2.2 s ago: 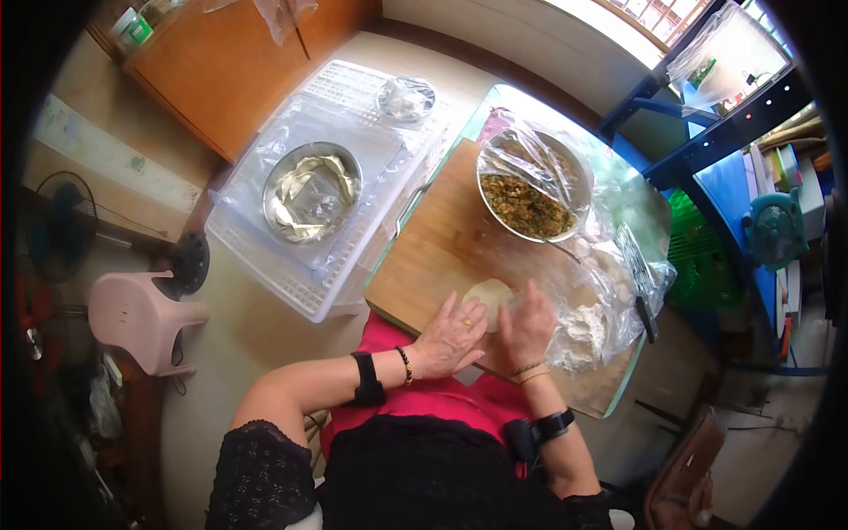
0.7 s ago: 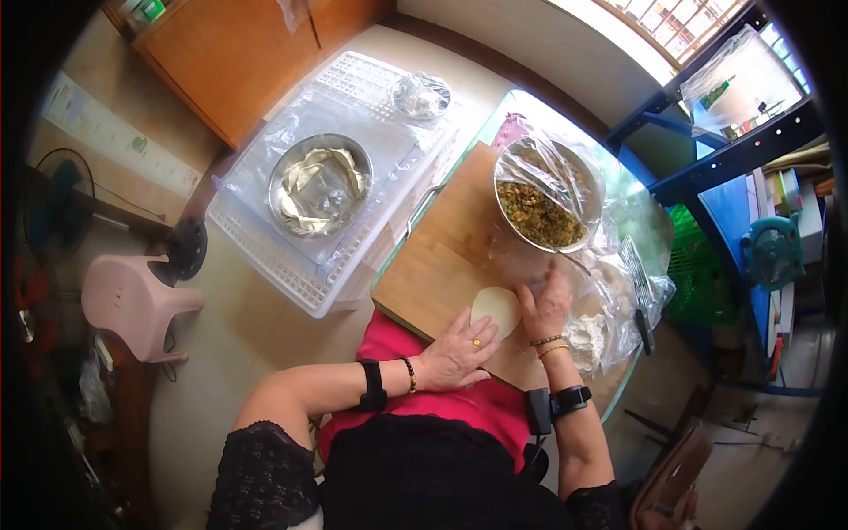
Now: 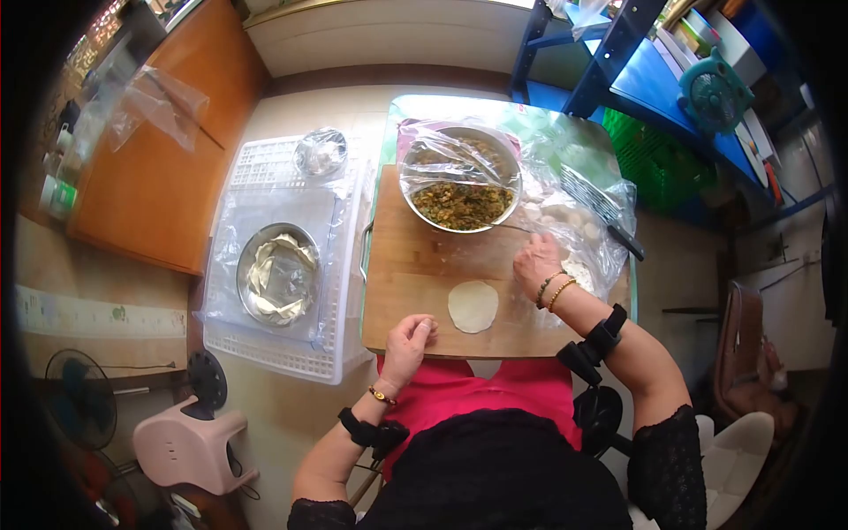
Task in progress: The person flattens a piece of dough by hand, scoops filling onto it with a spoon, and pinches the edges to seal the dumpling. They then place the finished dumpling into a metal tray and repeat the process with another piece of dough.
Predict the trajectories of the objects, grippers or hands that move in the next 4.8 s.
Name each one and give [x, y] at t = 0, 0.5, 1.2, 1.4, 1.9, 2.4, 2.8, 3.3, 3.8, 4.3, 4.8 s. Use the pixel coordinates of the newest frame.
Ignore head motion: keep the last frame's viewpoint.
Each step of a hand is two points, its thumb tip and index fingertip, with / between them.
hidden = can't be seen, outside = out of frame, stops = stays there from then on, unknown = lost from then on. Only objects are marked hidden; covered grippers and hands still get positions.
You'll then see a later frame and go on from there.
round dough wrapper (dumpling): [473, 306] [473, 302] [482, 293] [464, 302] [459, 306] [444, 311] [441, 299] [427, 286] [411, 252] [426, 227] [440, 235]
metal spoon: [511, 228] [511, 228] [511, 228] [511, 228] [487, 220] [483, 221] [494, 210] [494, 218] [483, 222] [506, 204] [484, 231]
left hand: [427, 321]/[433, 319] [419, 318]/[433, 326] [475, 286]/[492, 285] [459, 279]/[481, 272] [446, 280]/[474, 281] [428, 285]/[458, 285] [424, 273]/[454, 271] [406, 261]/[439, 259] [390, 229]/[422, 225] [406, 202]/[431, 197] [411, 207]/[450, 205]
right hand: [523, 267]/[524, 264] [463, 332]/[464, 330] [491, 303]/[503, 304] [527, 271]/[535, 255] [500, 230]/[496, 222] [498, 238]/[497, 235] [508, 208]/[507, 206] [497, 205]/[494, 210] [509, 216]/[501, 219] [527, 199]/[515, 199] [503, 249]/[501, 234]

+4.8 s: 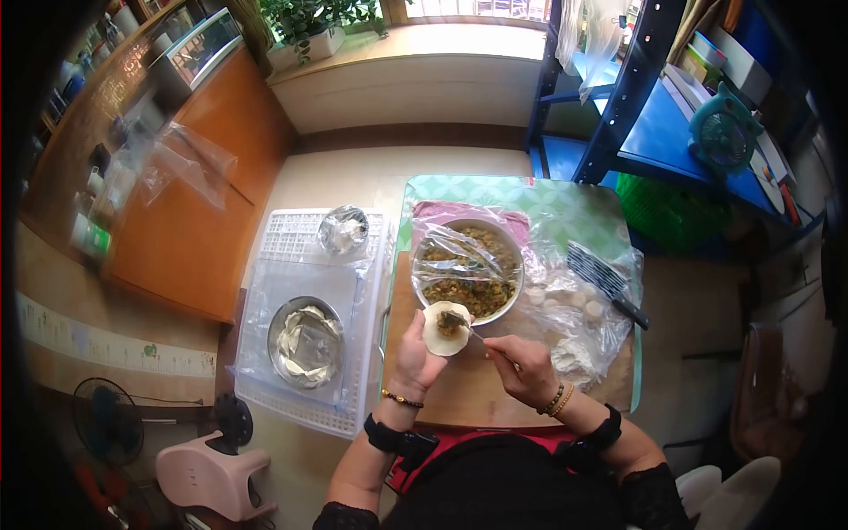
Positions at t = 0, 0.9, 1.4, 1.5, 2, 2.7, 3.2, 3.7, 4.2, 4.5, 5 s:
round dough wrapper (dumpling): [445, 329] [451, 336] [449, 343] [445, 346] [439, 352] [436, 351] [440, 348] [444, 343] [438, 350] [438, 351] [470, 377]
metal spoon: [477, 337] [480, 345] [484, 334] [491, 320] [482, 315] [472, 316] [477, 319] [470, 347] [469, 347] [488, 315] [501, 324]
left hand: [418, 307]/[454, 303] [422, 314]/[462, 311] [418, 319]/[461, 318] [414, 322]/[456, 321] [410, 329]/[449, 328] [408, 331]/[444, 328] [415, 328]/[446, 325] [417, 324]/[447, 320] [410, 329]/[446, 325] [408, 331]/[448, 328] [442, 350]/[480, 350]
right hand: [491, 355]/[489, 344] [496, 367]/[493, 358] [501, 356]/[498, 349] [508, 340]/[505, 333] [493, 319]/[494, 318] [484, 327]/[483, 320] [485, 325]/[483, 321] [480, 357]/[477, 349] [484, 363]/[481, 354] [497, 326]/[495, 321] [521, 372]/[528, 354]

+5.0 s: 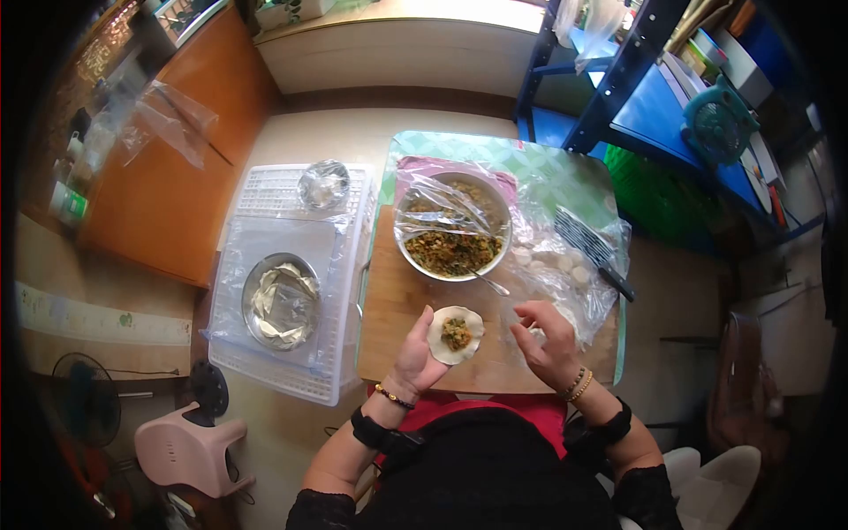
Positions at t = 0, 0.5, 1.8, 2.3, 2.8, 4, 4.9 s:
round dough wrapper (dumpling): [454, 335] [482, 362] [494, 379] [495, 382] [494, 385] stops
left hand: [426, 305]/[466, 308] [462, 333]/[494, 340] [481, 347]/[510, 362] [484, 350]/[511, 364] [488, 353]/[510, 366] stops
right hand: [511, 330]/[519, 311] [502, 357]/[506, 355] [512, 365]/[512, 364] [512, 367]/[512, 362] [508, 372]/[510, 368] [515, 368]/[513, 366] [505, 379]/[507, 374]

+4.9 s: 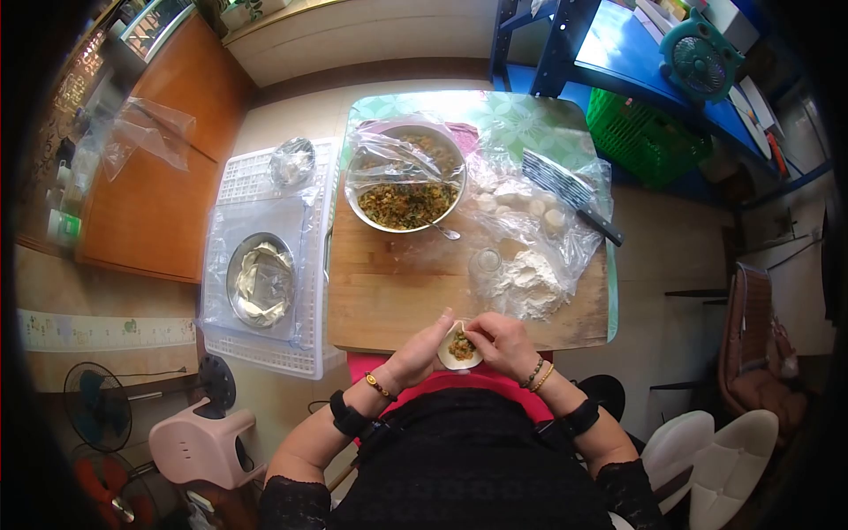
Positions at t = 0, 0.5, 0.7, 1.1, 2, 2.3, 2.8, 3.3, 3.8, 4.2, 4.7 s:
round dough wrapper (dumpling): [460, 347] [458, 351] [456, 348] [463, 351] [450, 334] [457, 340] [456, 327] stops
left hand: [446, 309]/[478, 327] [450, 311]/[471, 336] [443, 304]/[477, 334] [452, 308]/[484, 334] [428, 293]/[469, 310] [444, 304]/[474, 318] [439, 304]/[467, 305] [463, 347]/[475, 321] [459, 338]/[468, 316] [458, 331]/[466, 312] [460, 329]/[468, 317]
right hand: [469, 334]/[471, 329] [465, 336]/[471, 331] [465, 333]/[470, 331] [468, 328]/[469, 326] [473, 318]/[475, 317] [465, 317]/[466, 310] [470, 350]/[464, 339] [473, 341]/[479, 333] [475, 349]/[479, 302] [477, 334]/[478, 325] [476, 341]/[486, 321]

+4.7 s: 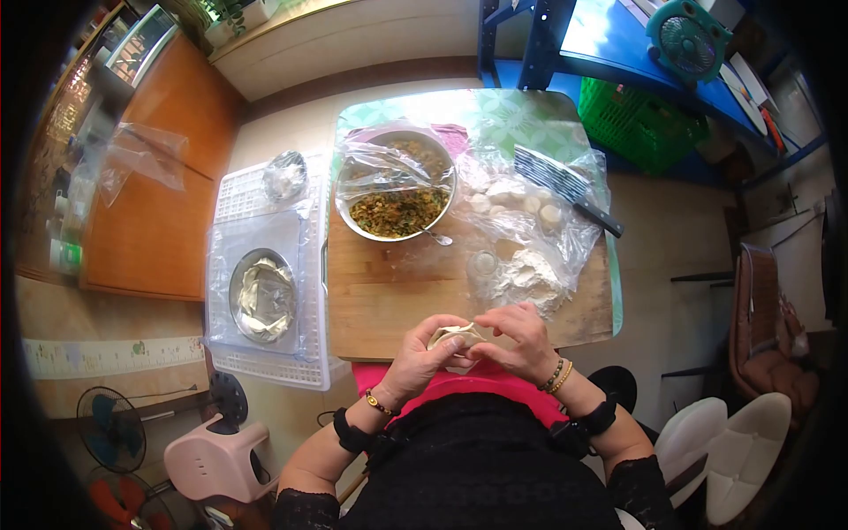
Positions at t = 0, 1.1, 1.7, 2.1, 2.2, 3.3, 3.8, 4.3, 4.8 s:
round dough wrapper (dumpling): [457, 337] [454, 342] [457, 359] [462, 367] [463, 375] [452, 373] [446, 373] [444, 374] [438, 354]
left hand: [457, 336]/[466, 322] [463, 347]/[472, 328] [468, 366]/[476, 334] [468, 378]/[478, 352] [468, 382]/[479, 359] [463, 384]/[478, 366] [462, 384]/[473, 375] [456, 386]/[474, 378] [443, 366]/[454, 341]
right hand: [474, 347]/[483, 326] [479, 342]/[483, 336] [477, 356]/[479, 349] [478, 376]/[484, 372] [476, 383]/[482, 376] [456, 380]/[463, 375] [448, 379]/[454, 369] [446, 375]/[449, 368] [467, 379]/[474, 354]

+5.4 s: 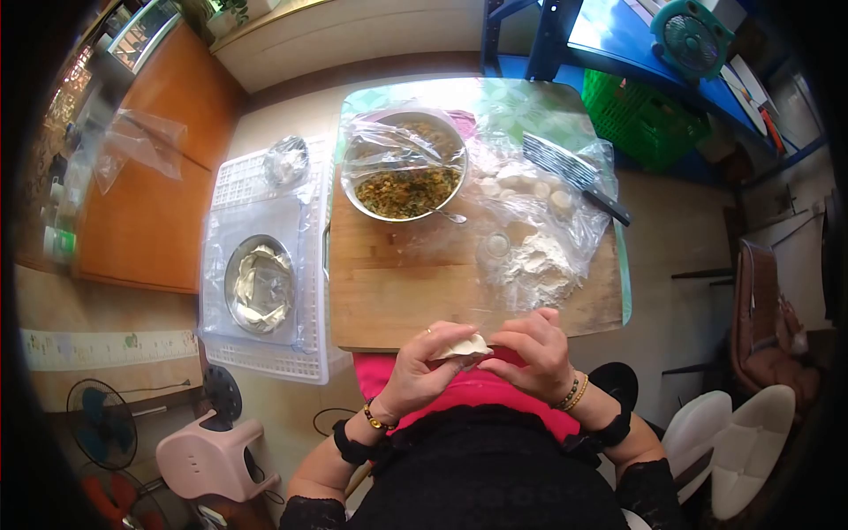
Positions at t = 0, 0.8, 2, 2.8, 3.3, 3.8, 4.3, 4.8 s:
round dough wrapper (dumpling): [466, 347] [464, 358] [454, 347] [415, 345] [239, 314] [248, 308] [258, 306] [260, 306]
left hand: [466, 362]/[476, 329] [477, 373]/[484, 328] [455, 359]/[462, 331] [425, 352]/[432, 337] [242, 317]/[242, 319] [255, 302]/[257, 309] [261, 304]/[260, 314] [241, 301]/[245, 314]
right hand: [486, 357]/[492, 342] [473, 366]/[473, 356] [481, 361]/[480, 350] [442, 344]/[435, 312] [430, 326]/[425, 315] [415, 307]/[414, 302] stops

